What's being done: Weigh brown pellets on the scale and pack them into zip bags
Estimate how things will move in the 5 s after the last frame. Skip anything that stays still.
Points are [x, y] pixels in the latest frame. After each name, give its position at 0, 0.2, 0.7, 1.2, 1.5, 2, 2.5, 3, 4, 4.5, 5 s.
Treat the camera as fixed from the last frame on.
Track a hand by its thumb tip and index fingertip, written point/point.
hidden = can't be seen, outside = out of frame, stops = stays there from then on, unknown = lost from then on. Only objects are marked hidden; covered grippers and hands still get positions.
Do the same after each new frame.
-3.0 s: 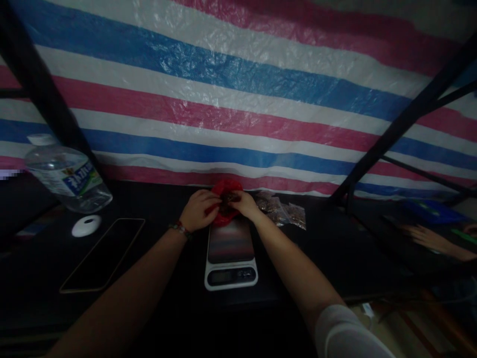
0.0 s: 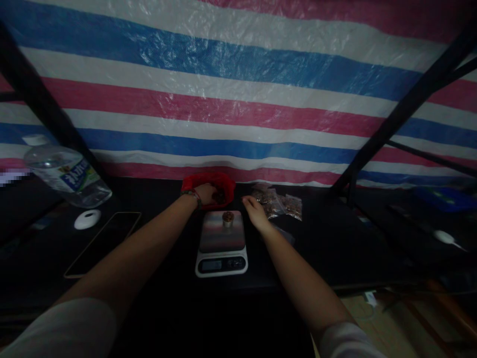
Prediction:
small clear zip bag: hidden hidden hidden hidden hidden hidden hidden hidden [269, 234] [269, 231] [248, 198]
handful of brown pellets: hidden hidden hidden hidden [213, 192] [214, 218] stops
left hand: [216, 203]/[218, 199] [214, 200]/[216, 199] [214, 201]/[213, 198] [212, 196]/[215, 194] [214, 195]/[217, 194] [215, 223]/[218, 224] [216, 221]/[225, 216] [207, 200]/[218, 198] [198, 201]/[211, 194] [198, 203]/[203, 205] [204, 198]/[211, 190]
right hand: [243, 200]/[240, 200] [243, 200]/[240, 202] [241, 196]/[240, 203] [241, 193]/[241, 202] [241, 193]/[241, 202] [241, 193]/[241, 201] [241, 193]/[240, 201] [241, 193]/[241, 201] [256, 204]/[255, 201] [269, 241]/[270, 241] [254, 203]/[250, 203]

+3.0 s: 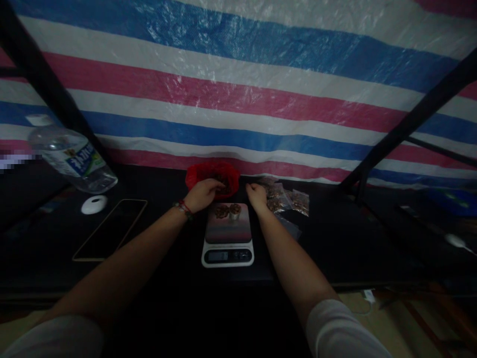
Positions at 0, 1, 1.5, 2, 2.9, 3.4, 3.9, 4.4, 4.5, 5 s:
small clear zip bag: hidden [277, 227] [276, 224] [258, 189] [224, 181] [212, 189] [212, 188] [211, 189] [211, 189] [214, 195]
left hand: [214, 190]/[224, 188] [204, 191]/[217, 184] [204, 193]/[209, 195] [211, 188]/[217, 180] [212, 187]/[214, 185] [221, 196]/[220, 199] [219, 197]/[222, 201] [217, 197]/[222, 202] [217, 198]/[222, 202] [220, 202]/[220, 208]
right hand: [247, 184]/[247, 193] [265, 196]/[264, 193] [276, 234]/[276, 234] [263, 195]/[259, 195] [225, 199]/[220, 193] [221, 204]/[215, 188] [226, 200]/[217, 193] [223, 201]/[218, 194] [221, 203]/[218, 194] [223, 202]/[221, 205]

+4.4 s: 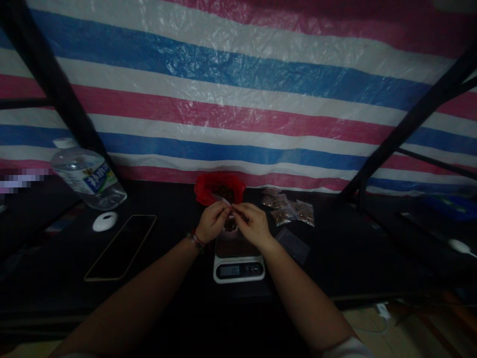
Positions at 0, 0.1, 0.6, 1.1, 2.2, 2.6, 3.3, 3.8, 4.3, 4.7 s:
small clear measuring cup: [244, 223] [244, 223] [244, 223] [244, 223] [244, 223] [244, 223] [245, 218] [246, 213] stops
small clear zip bag: [224, 203] [224, 203] [227, 208] [228, 205] [226, 214] [222, 207] [224, 210] [231, 215] stops
left hand: [229, 210]/[233, 215] [229, 211]/[233, 215] [232, 215]/[231, 221] [229, 213]/[228, 219] [231, 224]/[235, 202] [230, 217]/[228, 197] [232, 218]/[229, 201] [238, 224]/[236, 208] [239, 225]/[237, 206] [236, 221]/[235, 204]
right hand: [235, 214]/[230, 207] [233, 216]/[229, 207] [234, 215]/[232, 218] [242, 212]/[234, 213] [231, 219]/[227, 209] [252, 195]/[246, 188] [243, 228]/[239, 214] [241, 220]/[244, 203] [243, 218]/[241, 201] [244, 219]/[242, 198]

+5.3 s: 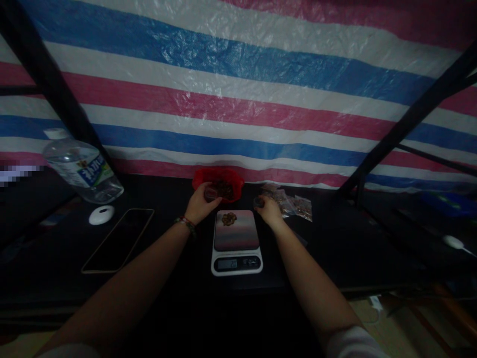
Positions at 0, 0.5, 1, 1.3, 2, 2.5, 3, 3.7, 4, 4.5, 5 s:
small clear zip bag: [211, 194] [211, 194] [215, 197] [215, 199] [215, 203] [216, 201] [212, 197] [216, 202] [214, 197] [205, 192] [205, 192]
handful of brown pellets: [229, 219] [228, 217] [230, 219] [232, 219] [219, 199] [218, 197] hidden hidden hidden hidden hidden
left hand: [221, 198]/[213, 184] [218, 198]/[214, 185] [221, 203]/[221, 191] [222, 206]/[223, 193] [223, 208]/[225, 196] [222, 205]/[222, 194] [220, 200]/[218, 192] [223, 207]/[223, 196] [220, 201]/[219, 192] [212, 194]/[210, 188] [212, 194]/[209, 188]
right hand: [257, 208]/[258, 197] [226, 223]/[224, 214] [231, 223]/[226, 223] [233, 222]/[229, 224] [217, 199]/[211, 196] [226, 195]/[217, 192] [236, 225]/[231, 224] [220, 200]/[215, 198] [225, 194]/[220, 193] [229, 207]/[223, 208] [228, 208]/[224, 207]

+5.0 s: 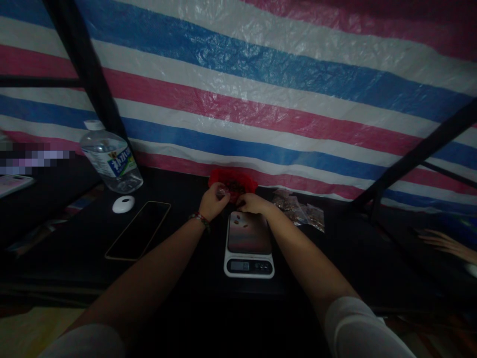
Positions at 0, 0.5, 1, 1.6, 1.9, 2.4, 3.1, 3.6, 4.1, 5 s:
small clear zip bag: [221, 192] [221, 192] [221, 193] [223, 192] [224, 193] [229, 201] [224, 194] [224, 194] [226, 198] [248, 206]
left hand: [229, 194]/[226, 188] [229, 195]/[227, 188] [229, 195]/[226, 188] [229, 195]/[227, 189] [231, 197]/[230, 190] [237, 207]/[237, 196] [231, 198]/[229, 190] [231, 198]/[230, 190] [234, 201]/[233, 191] [253, 215]/[250, 208]
right hand: [241, 210]/[237, 208] [249, 207]/[242, 208] [238, 217]/[234, 219] [247, 228]/[242, 227] [247, 228]/[242, 229] [235, 198]/[231, 196] [246, 208]/[240, 209] [242, 209]/[237, 210] [231, 193]/[230, 192] [259, 202]/[257, 204]

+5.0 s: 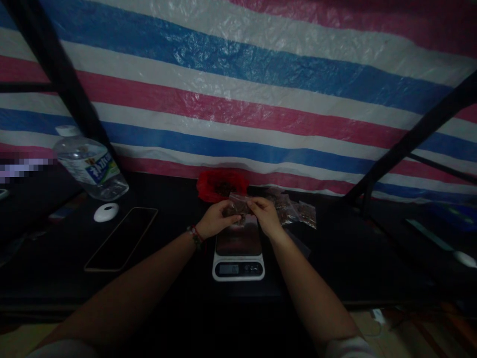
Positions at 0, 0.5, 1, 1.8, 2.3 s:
small clear zip bag: [236, 208] [239, 215] [238, 214] [237, 220] [238, 219]
left hand: [240, 217]/[239, 209] [234, 205]/[233, 206] [233, 204]/[230, 205] [236, 210]/[235, 212] [234, 208]/[235, 211]

